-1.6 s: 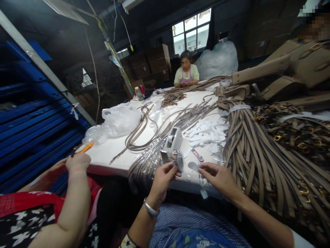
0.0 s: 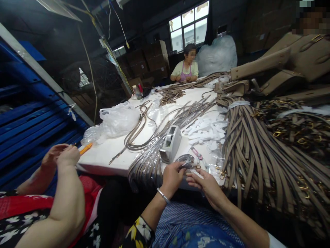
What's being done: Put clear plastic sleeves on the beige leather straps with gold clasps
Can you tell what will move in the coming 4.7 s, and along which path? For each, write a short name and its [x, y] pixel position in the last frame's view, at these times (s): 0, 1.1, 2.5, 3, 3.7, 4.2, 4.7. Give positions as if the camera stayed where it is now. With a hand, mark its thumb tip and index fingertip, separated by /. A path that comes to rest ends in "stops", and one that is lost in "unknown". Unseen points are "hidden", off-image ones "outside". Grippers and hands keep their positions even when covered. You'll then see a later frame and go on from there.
white paper strip: [197, 174] [188, 168] [186, 165] stops
right hand: [191, 173]/[189, 171] [189, 168]/[190, 171] [187, 164]/[189, 166] [187, 166]/[188, 167] [187, 159]/[184, 159] [184, 156]/[183, 158] [183, 154]/[183, 157]

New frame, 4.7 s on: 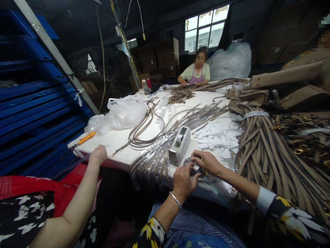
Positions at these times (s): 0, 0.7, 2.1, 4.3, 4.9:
beige strap in clear plastic sleeve: hidden hidden hidden outside [139, 218]
left hand: [198, 174]/[196, 168] [196, 172]/[198, 174] [230, 183]/[227, 178] unknown
right hand: [193, 158]/[192, 161] [196, 159]/[195, 162] [318, 124]/[306, 121] outside [153, 214]/[149, 207]

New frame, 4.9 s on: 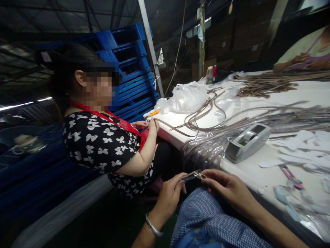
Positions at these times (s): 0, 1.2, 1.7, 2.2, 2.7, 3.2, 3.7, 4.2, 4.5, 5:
beige strap in clear plastic sleeve: [191, 176] [194, 193] [197, 183] [204, 176] [201, 182] [198, 189] [201, 162] [192, 183] [193, 186] [204, 155]
left hand: [183, 180]/[189, 176] [191, 197]/[187, 209] [202, 198]/[200, 177] [196, 185]/[203, 189] [192, 185]/[199, 197] [186, 184]/[188, 175] [198, 185]/[206, 193] [182, 178]/[188, 190] [186, 185]/[187, 173] [204, 193]/[198, 174]
right hand: [205, 181]/[200, 175] [204, 193]/[197, 187] [205, 186]/[210, 205] [211, 189]/[205, 186] [214, 183]/[202, 176] [205, 190]/[209, 203] [206, 168]/[197, 158] [201, 192]/[200, 193] [199, 187]/[203, 201] [216, 153]/[205, 143]

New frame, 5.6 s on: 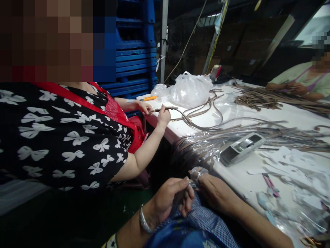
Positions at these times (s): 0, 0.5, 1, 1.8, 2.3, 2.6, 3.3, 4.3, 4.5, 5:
beige strap in clear plastic sleeve: [195, 176] [199, 185] [219, 165] [198, 188] [215, 190] [224, 187] [225, 183] [287, 192] [286, 198] [285, 202]
left hand: [187, 175]/[192, 197] [197, 193]/[198, 178] [208, 192]/[208, 201] [191, 190]/[199, 180] [201, 183]/[207, 179] [213, 181]/[217, 176] [211, 162]/[218, 159] [270, 207]/[265, 216] [288, 216]/[276, 227] [277, 220]/[262, 227]
right hand: [198, 188]/[192, 180] [208, 183]/[199, 193] unknown

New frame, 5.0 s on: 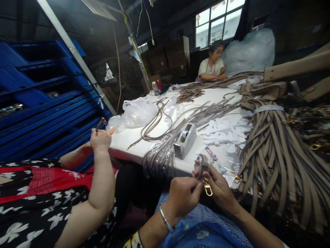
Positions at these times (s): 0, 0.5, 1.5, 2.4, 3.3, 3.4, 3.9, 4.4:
beige strap in clear plastic sleeve: [203, 167] [209, 170] [198, 177] [187, 162] [187, 159] [189, 160] [199, 162] [200, 161]
white paper strip: hidden hidden hidden [207, 142] [227, 168] [227, 173] [201, 182] [216, 172]
left hand: [201, 184]/[200, 195] [204, 182]/[207, 174] [200, 187]/[204, 178] [190, 168]/[190, 163] [192, 163]/[192, 160] [193, 164]/[193, 160] [202, 167]/[201, 168] [202, 162]/[203, 161]
right hand: [204, 171]/[197, 163] [217, 173]/[200, 165] [200, 180]/[197, 175] [213, 142]/[212, 143] [222, 156]/[214, 162] [221, 159]/[215, 168] [209, 184]/[204, 189] [220, 174]/[216, 173]

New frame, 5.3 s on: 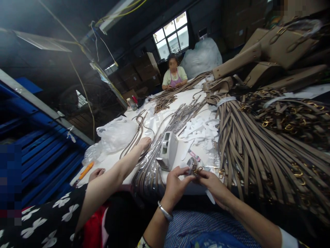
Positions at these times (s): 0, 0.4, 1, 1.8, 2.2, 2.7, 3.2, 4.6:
beige strap in clear plastic sleeve: [193, 167] [190, 168] [192, 169] [190, 169] [189, 168] [188, 168] stops
white paper strip: [207, 191] [199, 190] [197, 180] [191, 174] [191, 174] [191, 173] [194, 175] [191, 171]
left hand: [195, 177]/[192, 169] [192, 177]/[185, 159] [195, 179]/[191, 168] [192, 179]/[189, 169] [191, 179]/[189, 172] [191, 179]/[192, 175] [193, 179]/[193, 177] [191, 174]/[195, 171]
right hand: [192, 177]/[188, 172] [193, 178]/[197, 174] [202, 182]/[194, 180] [194, 174]/[196, 177] [191, 173]/[192, 174] [191, 171]/[195, 171] [194, 173]/[190, 173] [188, 165]/[189, 167]

